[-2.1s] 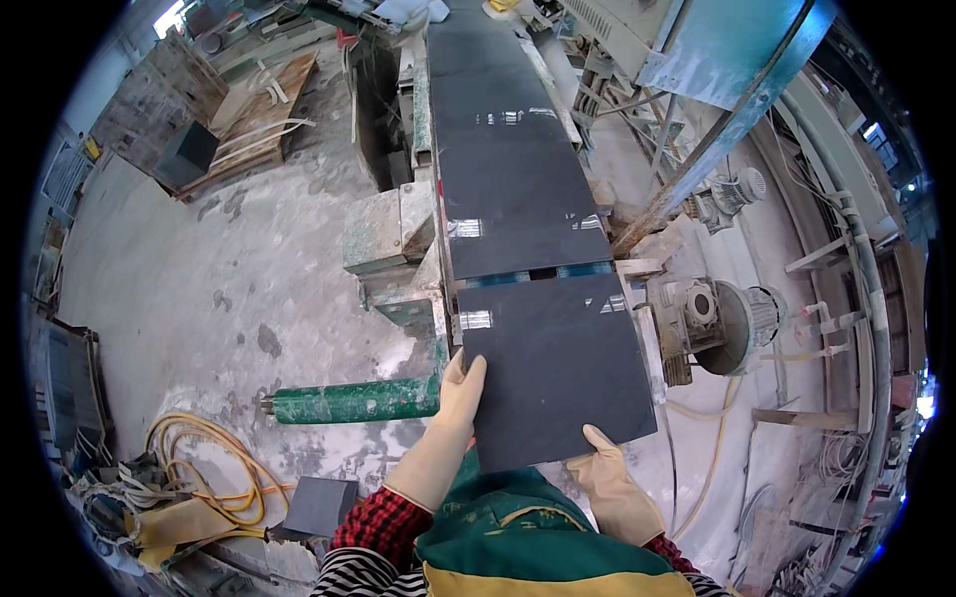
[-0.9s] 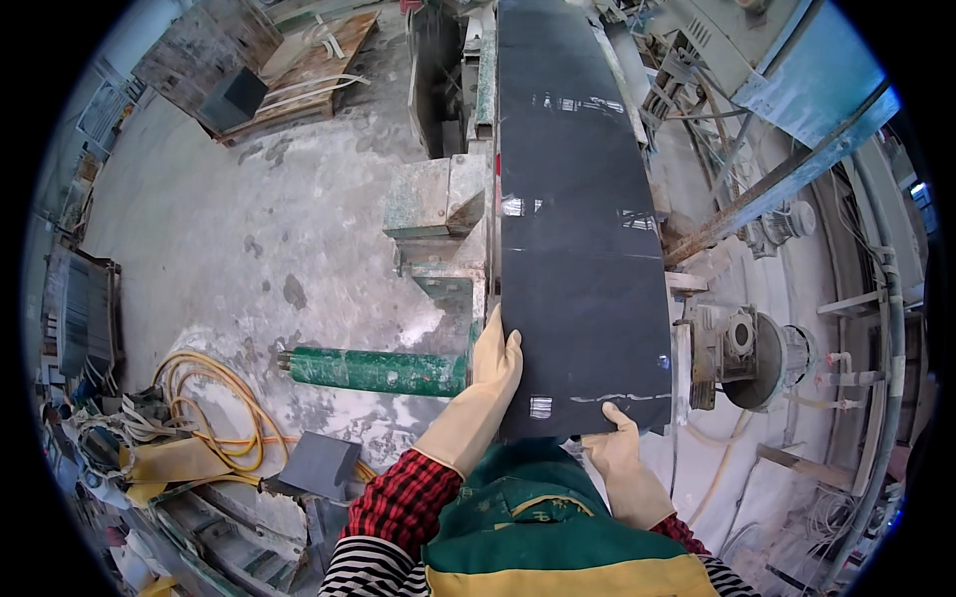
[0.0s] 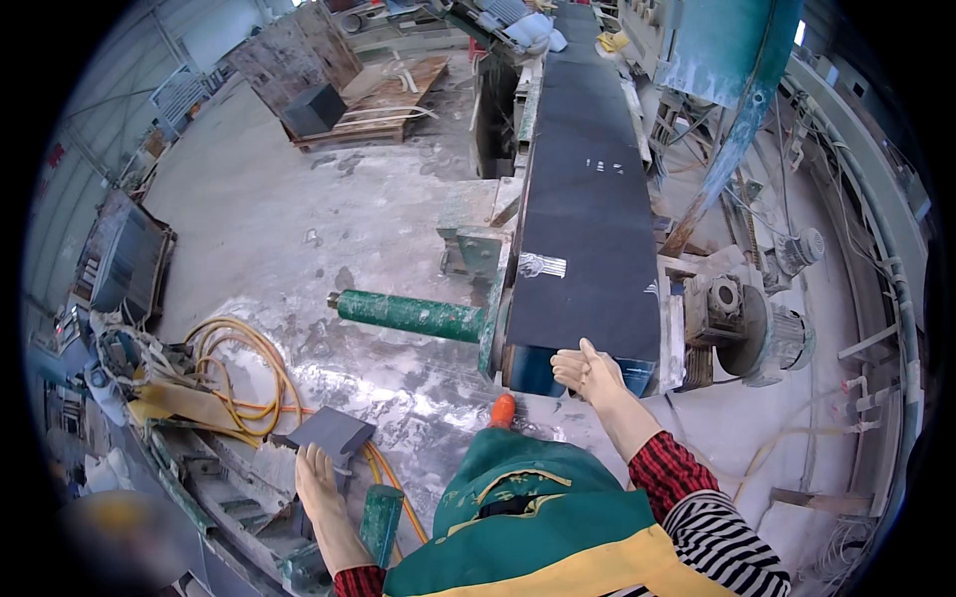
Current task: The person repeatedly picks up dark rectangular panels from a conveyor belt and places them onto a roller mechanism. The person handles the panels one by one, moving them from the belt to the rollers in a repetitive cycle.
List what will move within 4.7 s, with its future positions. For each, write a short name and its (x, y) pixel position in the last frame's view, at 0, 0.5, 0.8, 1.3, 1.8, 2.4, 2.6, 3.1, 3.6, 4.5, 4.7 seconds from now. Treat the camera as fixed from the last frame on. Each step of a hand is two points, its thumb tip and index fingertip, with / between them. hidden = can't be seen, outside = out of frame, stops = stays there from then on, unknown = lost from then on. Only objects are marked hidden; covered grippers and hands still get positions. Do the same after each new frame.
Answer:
dark square stone panel: (586, 306) (588, 309) (516, 258) stops
left hand: (298, 456)/(305, 445) (280, 559)/(280, 549) (272, 587)/(267, 580) (272, 590)/(258, 592) (279, 595)/outside outside (281, 596)/outside outside outside outside outside
right hand: (586, 341)/(563, 354) (588, 330)/(564, 341) (617, 360)/(592, 367) (577, 403)/(554, 409) (379, 411)/(381, 422) (396, 367)/(401, 386) (374, 385)/(380, 402) (364, 409)/(375, 422) (377, 420)/(386, 432) (375, 437)/(383, 449) (374, 437)/(383, 449)

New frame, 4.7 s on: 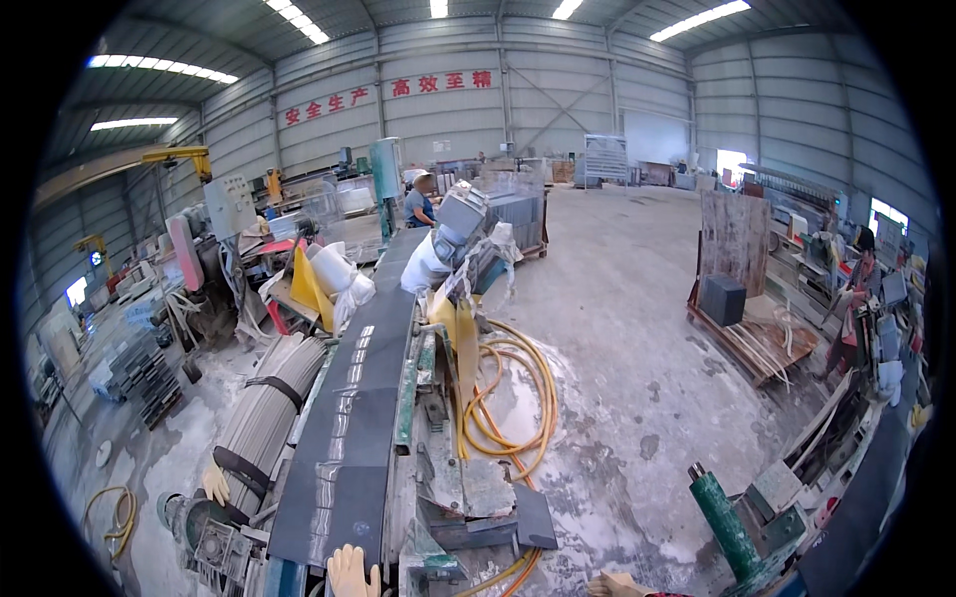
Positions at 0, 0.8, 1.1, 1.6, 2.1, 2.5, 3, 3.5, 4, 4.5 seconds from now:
left hand: (383, 586)/(368, 559) (374, 577)/(361, 558) (373, 579)/(359, 561) (364, 583)/(354, 564) (355, 583)/(354, 568) (360, 588)/(353, 569) (371, 582)/(358, 560) (383, 520)/(364, 500) (389, 508)/(374, 491) outside/(346, 582)
right hand: (604, 566)/(594, 577) (595, 569)/(585, 581) (593, 571)/(583, 582) (597, 572)/(586, 582) (593, 572)/(585, 582) (592, 574)/(582, 584) (599, 574)/(592, 583) (635, 574)/(627, 584) (652, 573)/(645, 586) (623, 558)/(614, 569)

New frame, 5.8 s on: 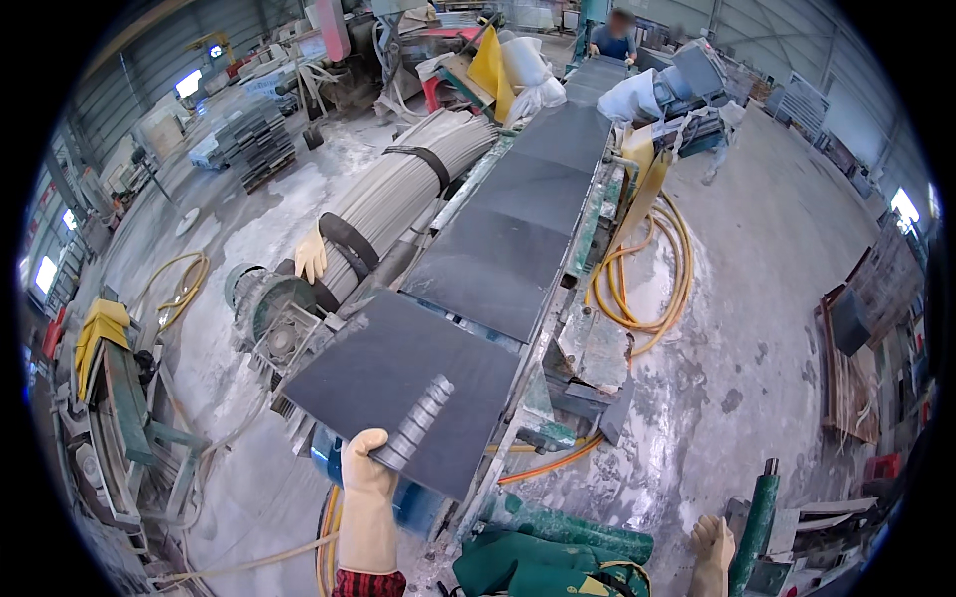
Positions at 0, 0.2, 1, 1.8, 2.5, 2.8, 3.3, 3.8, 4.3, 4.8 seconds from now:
dark square stone panel: (406, 388) (403, 392) (740, 574) outside outside outside stops
left hand: (380, 437)/(383, 408) (382, 464)/(384, 426) (712, 568)/(727, 555) outside outside outside outside outside (701, 540)/(681, 548) (644, 488)/(626, 503)
right hand: (722, 516)/(716, 530) (701, 499)/(690, 500) outside outside outside outside outside outside outside outside

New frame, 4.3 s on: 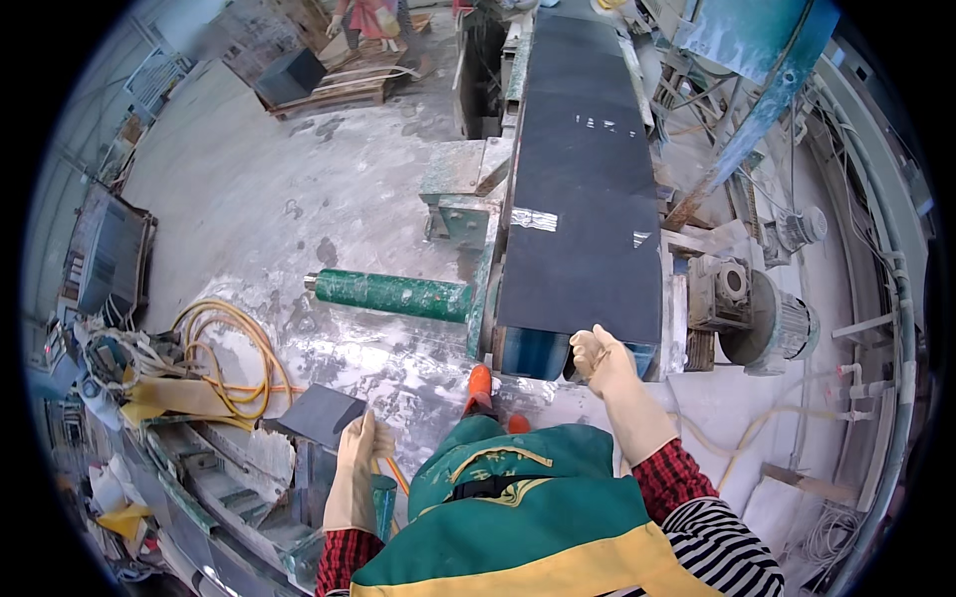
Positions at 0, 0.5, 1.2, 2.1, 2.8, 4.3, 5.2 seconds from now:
left hand: (369, 411)/(384, 427) (317, 497)/(339, 501) outside outside outside outside outside
right hand: (596, 327)/(576, 336) (585, 333)/(566, 349) (484, 382)/(479, 398) (383, 392)/(390, 400) (369, 400)/(374, 410) (366, 411)/(373, 419) (358, 414)/(368, 420)

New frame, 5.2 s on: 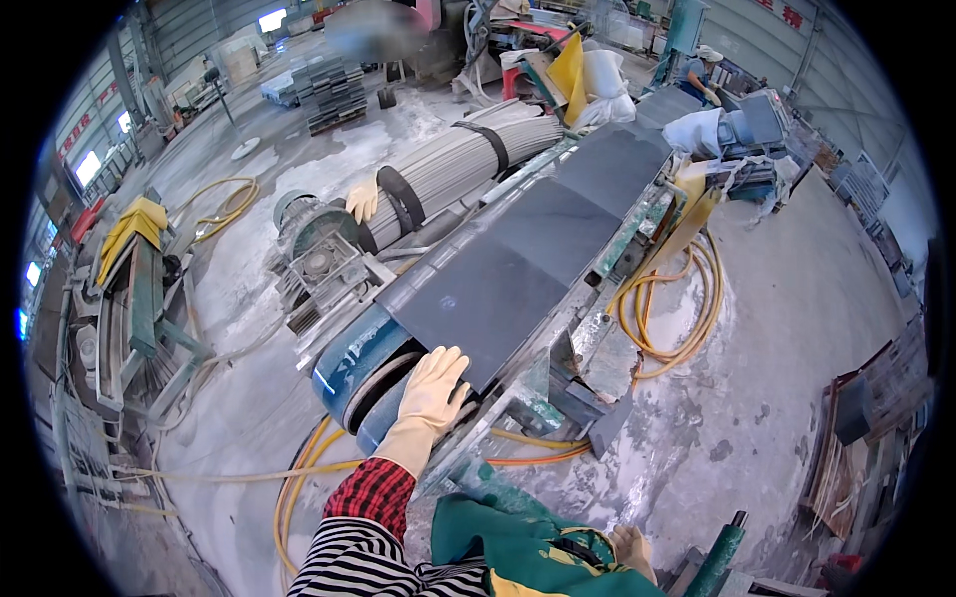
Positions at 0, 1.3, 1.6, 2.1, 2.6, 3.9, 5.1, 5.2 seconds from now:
dark square stone panel: (475, 303) (475, 303) (475, 303) (475, 303) (475, 303) (475, 303) (432, 309) (436, 308)
left hand: (466, 386)/(466, 361) (547, 312)/(543, 282) (490, 382)/(495, 348) (416, 380)/(416, 351) (399, 344)/(393, 317) (360, 347)/(355, 318) (399, 345)/(413, 337) (399, 355)/(411, 342)
right hand: (639, 528)/(626, 528) (641, 575)/(630, 571) (641, 563)/(629, 560) (653, 541)/(641, 539) (653, 550)/(640, 546) (651, 537)/(638, 534) (657, 557)/(645, 555) (662, 548)/(649, 544)

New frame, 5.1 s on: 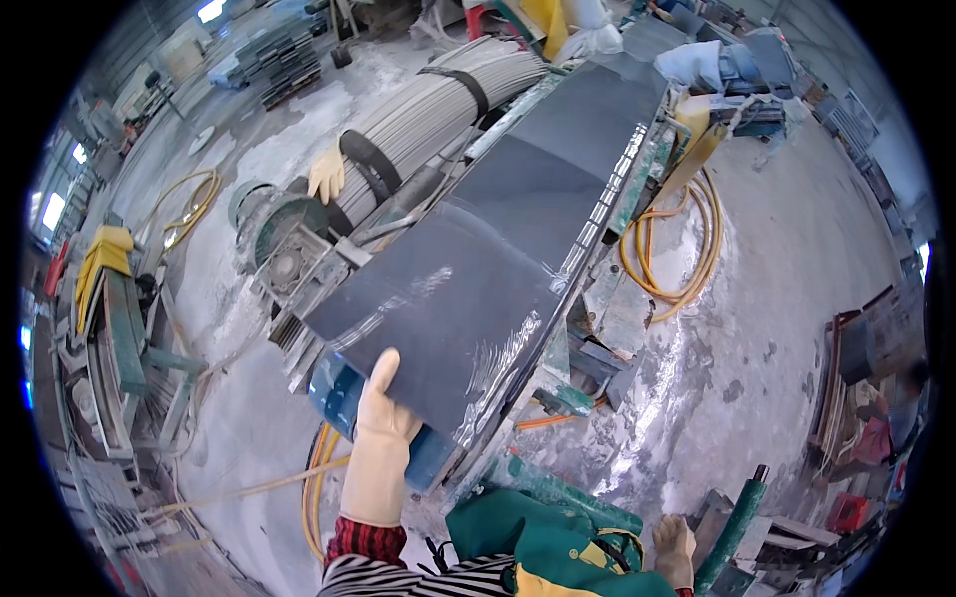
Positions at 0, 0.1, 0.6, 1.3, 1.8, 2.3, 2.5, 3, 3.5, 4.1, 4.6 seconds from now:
dark square stone panel: (435, 331) (439, 328) (415, 358) (713, 573) outside outside outside outside stops
left hand: (398, 356)/(413, 340) (401, 367)/(411, 344) (385, 435)/(397, 392) (691, 548)/(694, 537) outside outside outside outside outside (818, 595)/(824, 582) (863, 531)/(870, 517)
right hand: (687, 517)/(675, 515) (692, 511)/(679, 507) (690, 489)/(680, 482) outside outside outside outside outside outside outside outside

